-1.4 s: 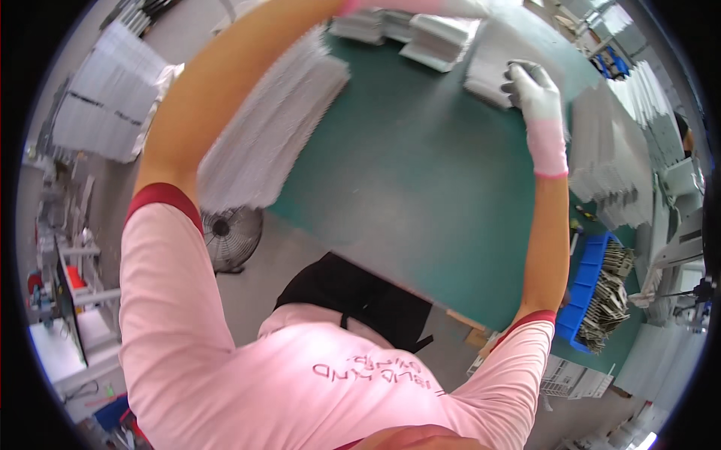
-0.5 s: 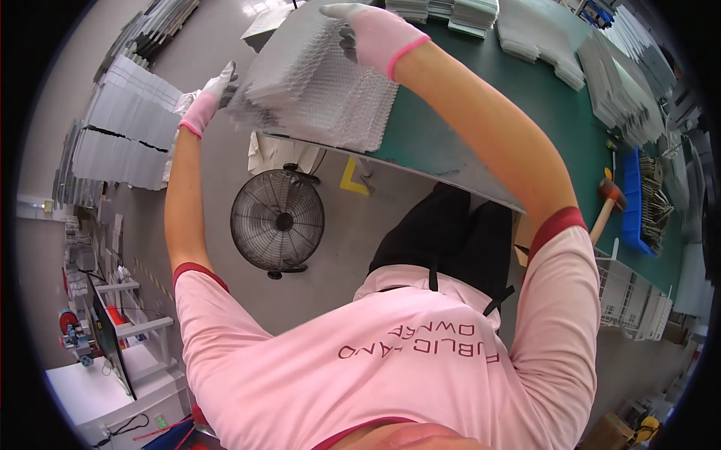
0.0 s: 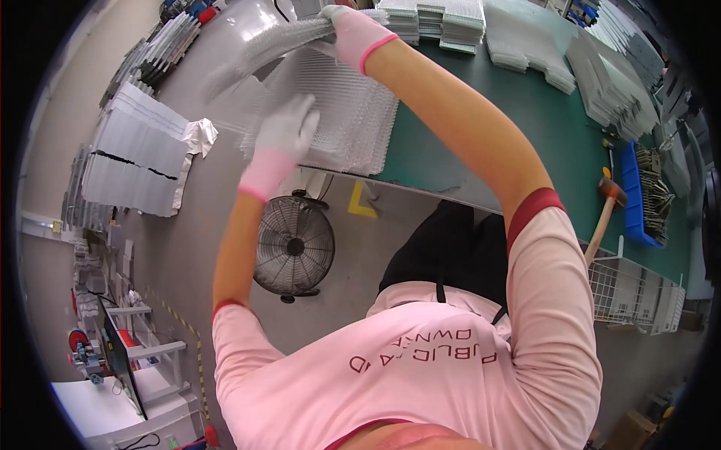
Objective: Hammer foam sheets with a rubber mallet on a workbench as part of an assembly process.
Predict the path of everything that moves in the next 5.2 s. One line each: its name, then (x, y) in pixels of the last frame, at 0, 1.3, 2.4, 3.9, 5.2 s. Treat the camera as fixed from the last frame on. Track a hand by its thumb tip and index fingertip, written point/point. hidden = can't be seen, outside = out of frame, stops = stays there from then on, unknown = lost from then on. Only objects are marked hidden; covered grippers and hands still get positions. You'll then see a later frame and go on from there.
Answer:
notched silver mesh sheet: (270, 47) outside (517, 149) (523, 165) (552, 147)
wooden-handled rubber mallet: (606, 210) (606, 210) (606, 210) (559, 226) (623, 208)
left hand: (310, 116)/(303, 101) (298, 71)/(289, 61) (498, 100)/(494, 82) (555, 156)/(562, 144) (558, 167)/(537, 143)
right hand: (317, 47)/(311, 26) outside (529, 174)/(559, 188) (559, 269)/(572, 274) (595, 258)/(611, 244)

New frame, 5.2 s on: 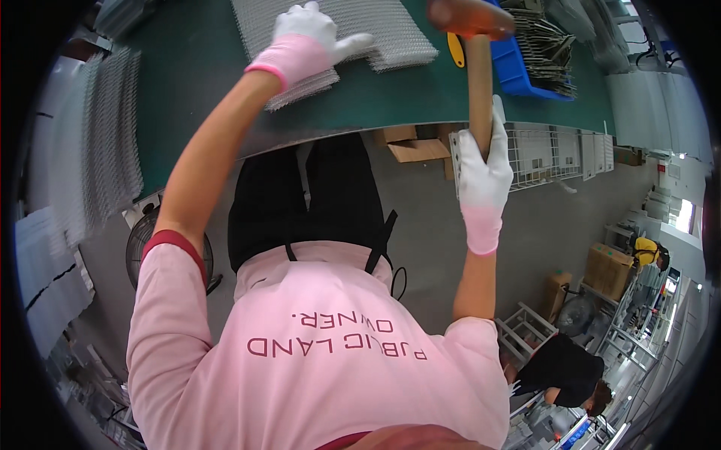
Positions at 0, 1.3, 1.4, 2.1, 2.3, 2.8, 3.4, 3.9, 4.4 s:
notched silver mesh sheet: (338, 22) (332, 24) (333, 23) (295, 60) (306, 39) (300, 48) (296, 47) (318, 49) (297, 43)
wooden-handled rubber mallet: (479, 62) (348, 102) (302, 127) (438, 115) (446, 79) (433, 58) (340, 107) (413, 117) (463, 57)
left hand: (354, 43)/(317, 27) (321, 46)/(328, 24) (316, 46)/(320, 19) (305, 119)/(282, 59) (347, 73)/(326, 37) (309, 54)/(322, 32) (314, 48)/(327, 32) (279, 50)/(254, 24) (304, 39)/(330, 26)
right hand: (455, 140)/(478, 113) (348, 195)/(360, 146) (339, 199)/(343, 151) (431, 188)/(455, 152) (442, 156)/(450, 132) (429, 141)/(449, 99) (347, 207)/(356, 157) (417, 212)/(438, 170) (445, 142)/(468, 106)

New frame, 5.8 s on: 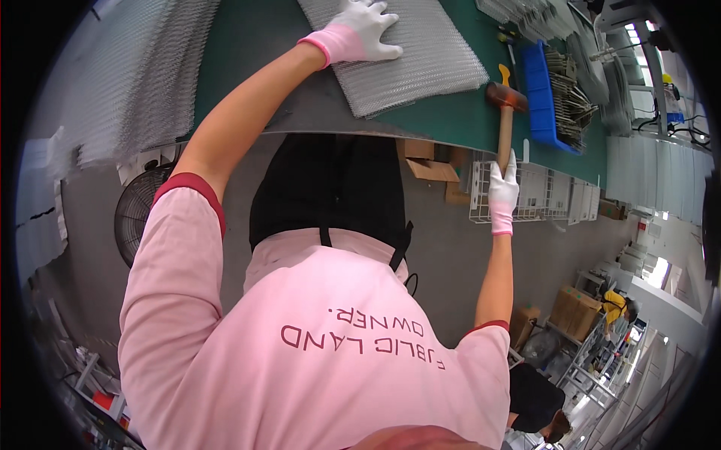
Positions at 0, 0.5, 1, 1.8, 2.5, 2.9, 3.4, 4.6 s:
notched silver mesh sheet: (389, 45) (355, 78) (358, 52) (366, 50) (374, 79) (482, 18) (389, 39) (362, 51)
wooden-handled rubber mallet: (506, 121) (511, 127) (493, 105) (383, 155) (502, 128) (502, 128) (502, 128) (493, 104)
left hand: (396, 52)/(390, 16) (392, 69)/(358, 32) (399, 30)/(378, 9) (387, 24)/(380, 11) (318, 89)/(276, 63) (370, 46)/(336, 18) (415, 92)/(423, 73) (351, 69)/(385, 49)
right hand: (495, 166)/(512, 150) (489, 179)/(505, 165) (489, 156)/(505, 136) (409, 215)/(423, 181) (424, 140)/(407, 137) (507, 126)/(523, 92) (413, 116)/(409, 89) (492, 155)/(510, 130)

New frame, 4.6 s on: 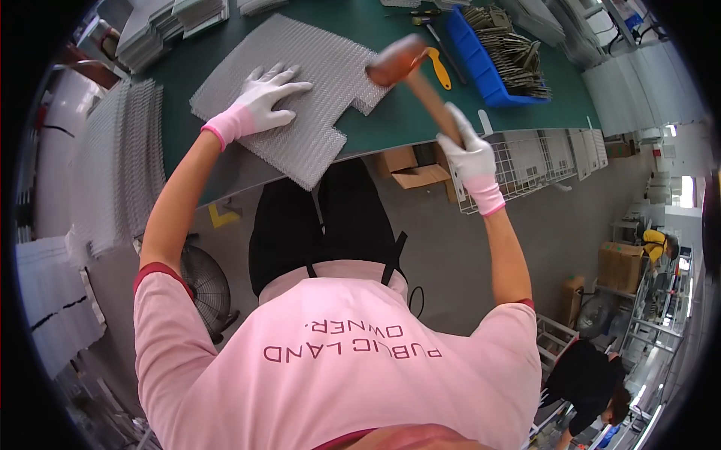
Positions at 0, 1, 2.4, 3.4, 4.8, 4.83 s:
notched silver mesh sheet: (287, 96) (303, 81) (301, 95) (313, 84) (326, 85) (329, 89)
wooden-handled rubber mallet: (424, 90) (389, 151) (342, 150) (448, 91) (429, 134) (433, 136)
left hand: (284, 115)/(307, 85) (314, 89)/(319, 56) (328, 66)/(295, 50) (346, 92)/(296, 70) (277, 92)/(270, 52) (281, 95)/(271, 51)
right hand: (443, 141)/(454, 108) (419, 198)/(418, 159) (386, 208)/(379, 163) (444, 172)/(465, 137) (434, 215)/(451, 177) (437, 214)/(455, 176)

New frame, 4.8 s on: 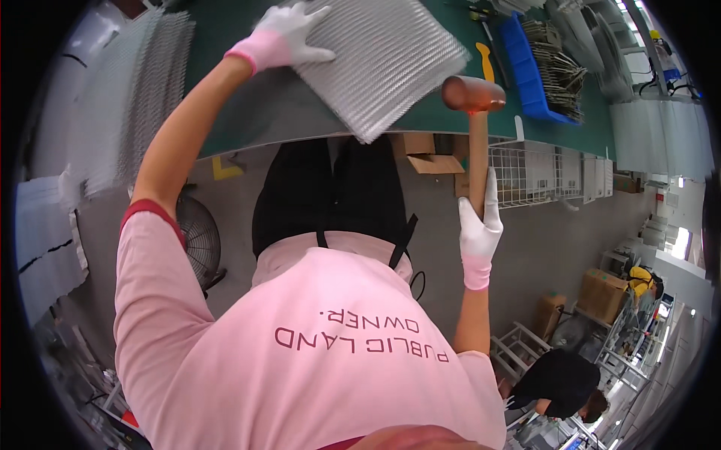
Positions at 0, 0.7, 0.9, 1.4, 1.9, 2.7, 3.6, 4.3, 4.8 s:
notched silver mesh sheet: (377, 58) (359, 54) (357, 55) (364, 55) (373, 47) (344, 110) (344, 126) (341, 47) (349, 70)
wooden-handled rubber mallet: (478, 130) (456, 108) (472, 97) (412, 127) (497, 104) (489, 93) stops
left hand: (326, 53)/(325, 7) (386, 50)/(399, 35) (388, 55)/(398, 37) (392, 55)/(399, 41) (327, 14)/outside (258, 137)/(231, 104) (278, 170)/(266, 155) (260, 67)/(259, 58) (277, 80)/(272, 83)
right hand: (462, 206)/(487, 173) (468, 162)/(482, 132) (463, 169)/(479, 135) (421, 202)/(435, 158) (481, 165)/(502, 140) (438, 167)/(447, 126) (437, 179)/(421, 163) (430, 47)/(415, 42) (409, 49)/(405, 51)

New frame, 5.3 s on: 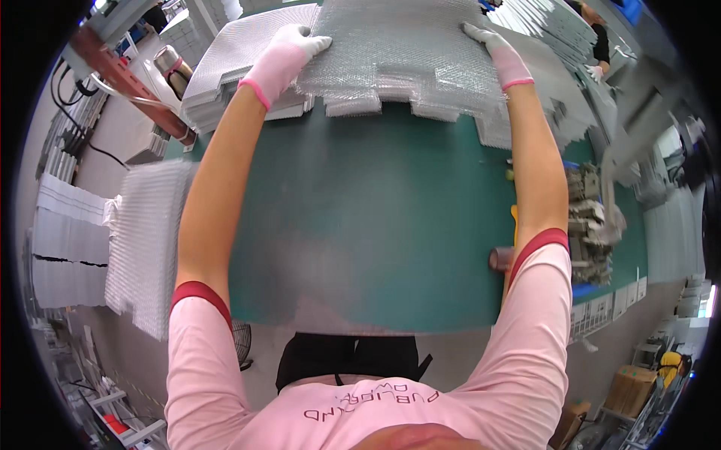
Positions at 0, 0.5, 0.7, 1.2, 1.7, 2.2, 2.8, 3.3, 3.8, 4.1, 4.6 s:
notched silver mesh sheet: (394, 45) (391, 65) (389, 64) (363, 92) (363, 92) (363, 92) (363, 92) (363, 92) (363, 92) (363, 92) hidden
wooden-handled rubber mallet: (505, 276) (505, 276) (505, 276) (505, 276) (505, 276) (505, 276) (505, 276) (505, 276) (505, 276) (505, 276) (468, 273)
notched silver mesh sheet: (146, 242) (146, 242) (146, 242) (146, 242) (143, 237) (115, 229) (53, 207) (111, 248) (364, 241) (366, 222) (364, 241)
left hand: (330, 40)/(315, 39) (361, 79)/(356, 69) (365, 93)/(362, 81) (255, 230)/(235, 190) (156, 263)/(129, 225) (184, 315)/(174, 298) (154, 197)/(150, 188) (135, 191)/(133, 180) (361, 248)/(379, 214) (416, 221)/(428, 197) (408, 222)/(425, 201)
right hand: (464, 25)/(458, 28) (426, 57)/(436, 62) (431, 57)/(451, 48) (343, 117)/(336, 105) (163, 241)/(173, 225) (123, 222)/(119, 202) (80, 154)/(72, 156) (158, 227)/(140, 190) (397, 262)/(395, 256) (495, 297)/(531, 288) (480, 310)/(501, 277)

